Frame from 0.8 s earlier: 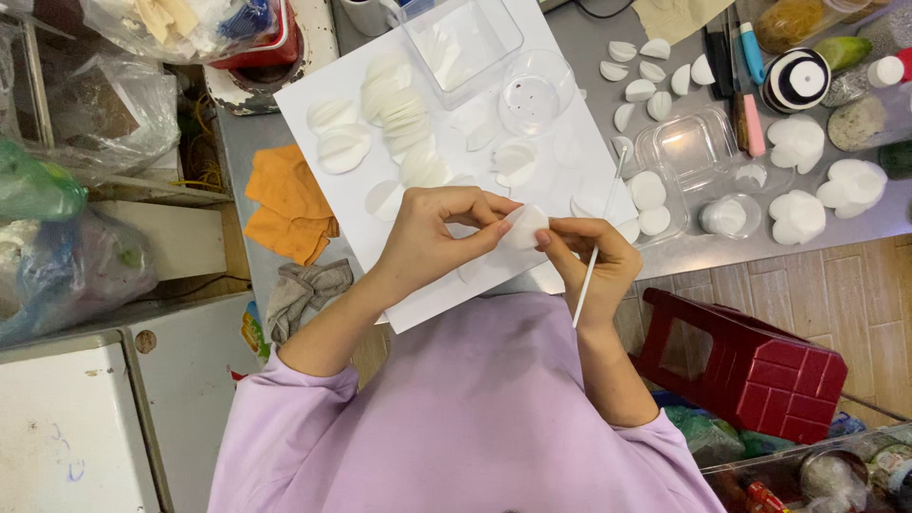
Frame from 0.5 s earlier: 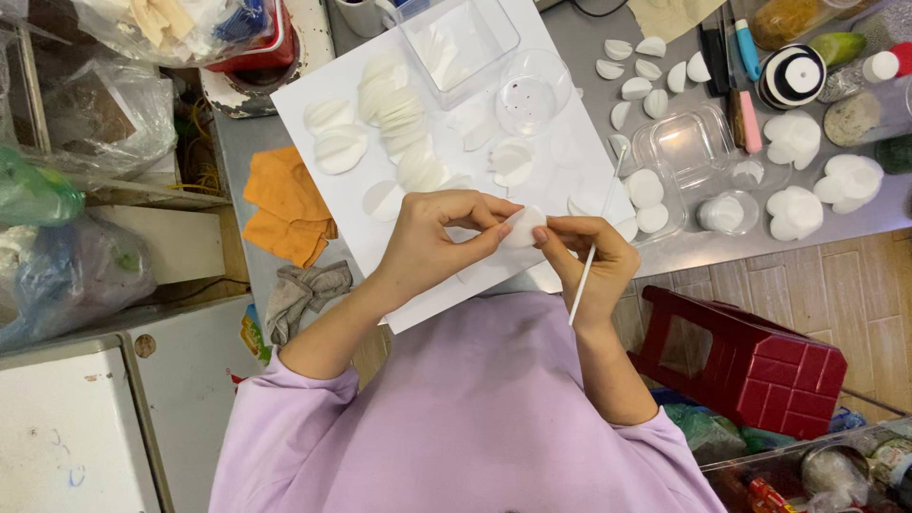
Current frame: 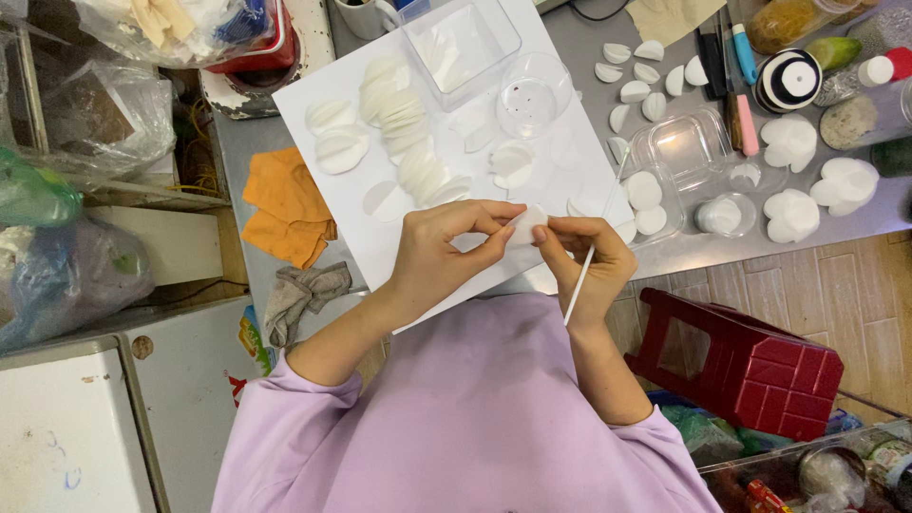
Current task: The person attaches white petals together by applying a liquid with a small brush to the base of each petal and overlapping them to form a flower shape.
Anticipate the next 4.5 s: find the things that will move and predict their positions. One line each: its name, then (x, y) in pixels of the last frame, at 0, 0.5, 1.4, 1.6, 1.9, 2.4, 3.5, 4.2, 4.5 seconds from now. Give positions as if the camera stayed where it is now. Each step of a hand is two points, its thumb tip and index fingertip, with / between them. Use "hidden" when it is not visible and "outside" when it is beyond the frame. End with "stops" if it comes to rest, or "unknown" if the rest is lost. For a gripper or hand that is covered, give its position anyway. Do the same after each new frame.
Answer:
small white-handled brush: (594, 239) (585, 245) (596, 251) (571, 246) (572, 238) (571, 239) (556, 236) (556, 253) (563, 254)
bunch of folded white petals: (526, 225) (523, 220) (516, 246) (502, 234) (515, 239) (509, 247) (512, 252) stops
left hand: (507, 231)/(504, 237) (517, 236)/(506, 238) (516, 251)/(503, 234) (507, 243)/(499, 221) (509, 239)/(511, 226) (500, 253)/(508, 227) (503, 288)/(505, 237) (500, 312)/(511, 244) (505, 306)/(505, 237)
right hand: (539, 227)/(553, 223) (532, 229)/(547, 226) (522, 248)/(535, 245) (496, 289)/(522, 238) (513, 247)/(526, 235) (518, 249)/(527, 235) (522, 254)/(516, 213) (533, 279)/(519, 233) (518, 273)/(527, 223)

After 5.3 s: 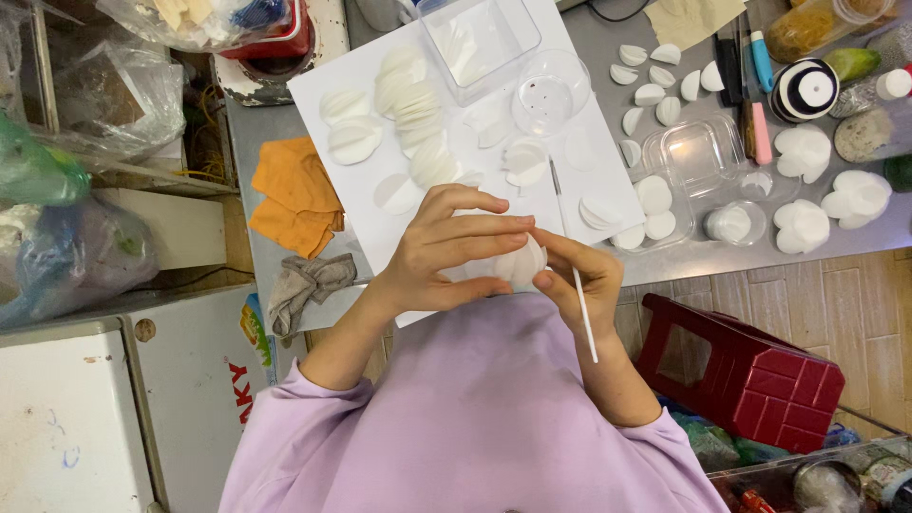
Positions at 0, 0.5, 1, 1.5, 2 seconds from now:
left hand: (514, 291)/(523, 241) (511, 291)/(523, 245) (512, 275)/(530, 244) (510, 269)/(517, 249) (506, 265)/(514, 247)
right hand: (530, 270)/(538, 227) (541, 270)/(539, 227) (523, 267)/(537, 221) (505, 278)/(527, 228) (506, 275)/(524, 229)

